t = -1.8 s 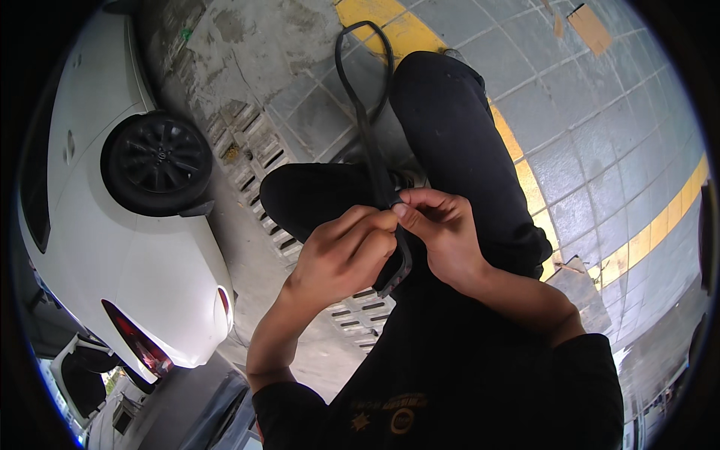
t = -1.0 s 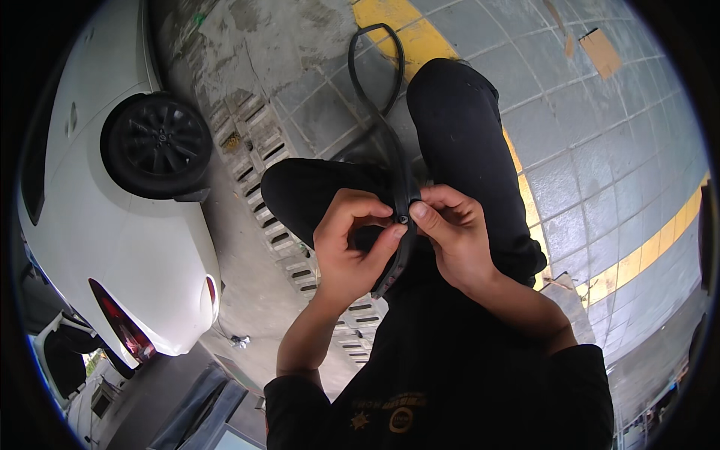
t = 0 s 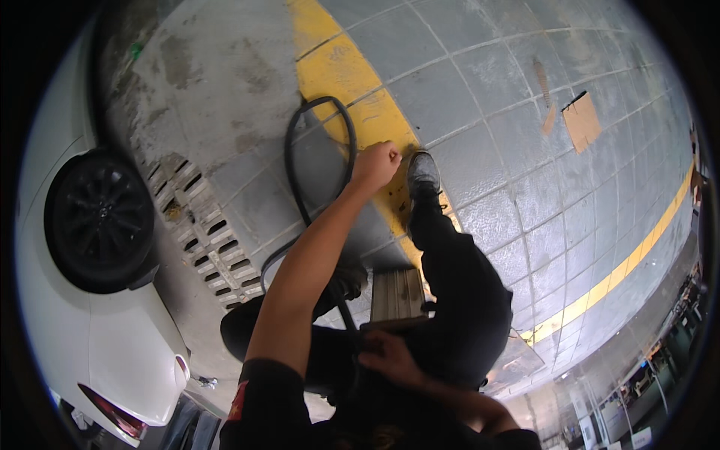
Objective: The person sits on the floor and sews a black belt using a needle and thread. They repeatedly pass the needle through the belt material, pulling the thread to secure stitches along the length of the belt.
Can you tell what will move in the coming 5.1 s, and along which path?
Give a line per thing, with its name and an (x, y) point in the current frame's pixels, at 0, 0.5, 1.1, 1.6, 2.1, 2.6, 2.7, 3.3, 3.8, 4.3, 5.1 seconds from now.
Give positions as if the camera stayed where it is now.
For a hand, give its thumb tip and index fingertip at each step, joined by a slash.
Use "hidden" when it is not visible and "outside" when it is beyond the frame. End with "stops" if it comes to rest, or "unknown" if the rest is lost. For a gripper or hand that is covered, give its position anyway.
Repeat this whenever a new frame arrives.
black rubber seal strip: (302, 208) (306, 176) (282, 236) (312, 293) (274, 378) outside outside outside (294, 446) (287, 436) (291, 425)
small dark fastener clip: (417, 127) hidden hidden (302, 395) (292, 436) outside outside outside outside hidden hidden
left hand: (399, 158)/(395, 156) (418, 136)/(421, 133) (322, 274)/(319, 263) (306, 399)/(298, 396) (296, 433)/(284, 432) outside outside outside outside outside (306, 449)/outside
right hand: (359, 356)/(361, 340) (364, 342)/(367, 328) (369, 337)/(351, 335) (324, 290)/(316, 299) (314, 402)/(289, 382) outside outside outside/(308, 449) outside outside (322, 448)/(323, 443)

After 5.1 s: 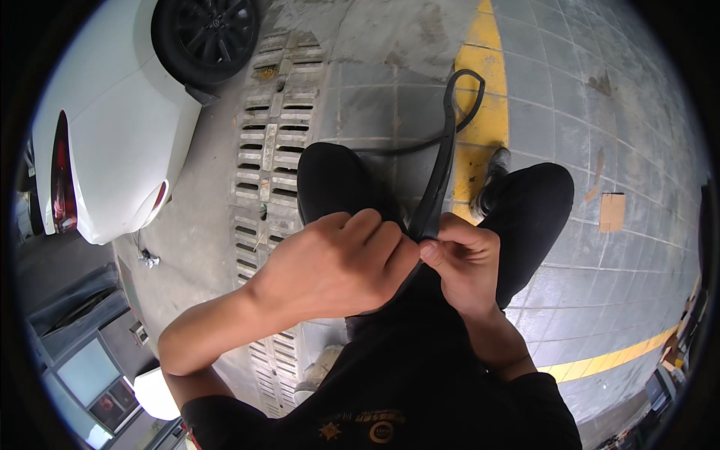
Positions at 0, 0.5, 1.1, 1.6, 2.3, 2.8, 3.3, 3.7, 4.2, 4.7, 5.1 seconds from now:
black rubber seal strip: (443, 163) (422, 170) (434, 172) (403, 167) (415, 167) (425, 174) (413, 171) (417, 176) (412, 184) (421, 185) (428, 179)
small dark fastener clip: hidden hidden hidden hidden (404, 246) hidden hidden hidden (400, 261) (397, 260) hidden
left hand: (371, 258)/(371, 257) (384, 255)/(377, 253) (397, 258)/(400, 260) (389, 261)/(389, 262) (398, 252)/(390, 241) (376, 252)/(370, 256) (368, 269)/(366, 268) (385, 264)/(372, 266) (395, 271)/(381, 264) (391, 267)/(377, 277) (381, 275)/(373, 291)
right hand: (415, 248)/(420, 242) (413, 237)/(418, 245) (421, 244)/(424, 244) (405, 245)/(409, 251) (414, 237)/(407, 233) (415, 243)/(415, 236) (400, 250)/(400, 248) (397, 252)/(401, 253) (408, 252)/(403, 250) (407, 249)/(404, 247) (394, 268)/(390, 257)

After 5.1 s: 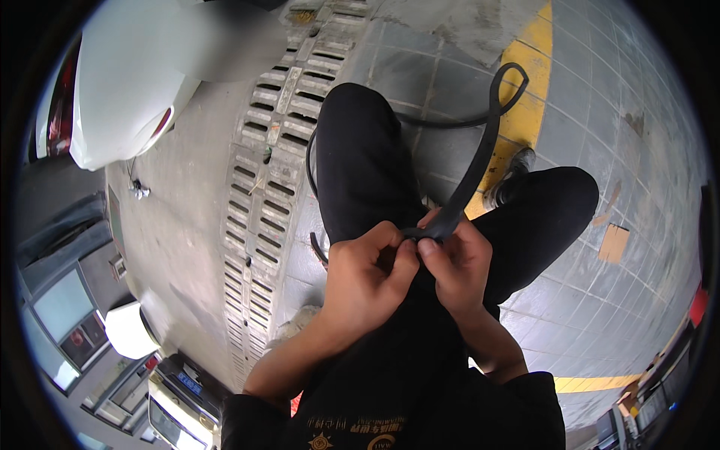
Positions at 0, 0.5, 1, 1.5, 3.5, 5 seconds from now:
black rubber seal strip: (485, 152) (450, 173) (453, 183) (461, 190) hidden hidden
left hand: (409, 244)/(397, 260) (399, 252)/(391, 268) (394, 259)/(387, 273) (393, 254)/(383, 269) unknown
right hand: (425, 239)/(424, 226) (424, 244)/(411, 233) (426, 252)/(409, 244) (415, 260)/(404, 245) unknown

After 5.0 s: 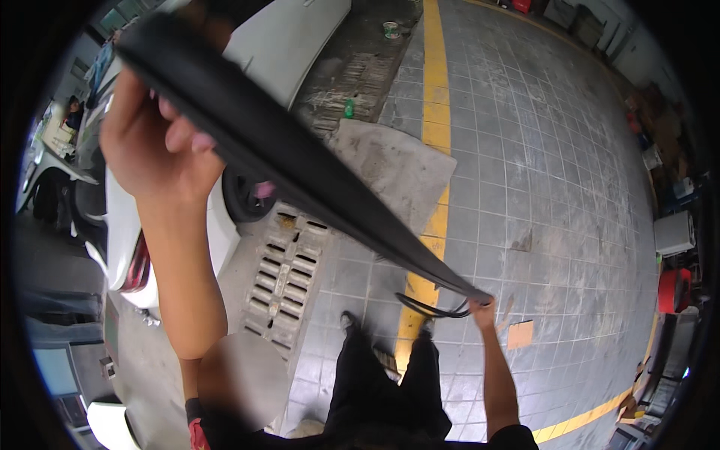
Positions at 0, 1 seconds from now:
black rubber seal strip: (360, 214) (317, 384)
left hand: (144, 73)/(191, 53) (341, 443)/(345, 442)
right hand: (468, 297)/(471, 300) (397, 376)/(404, 372)

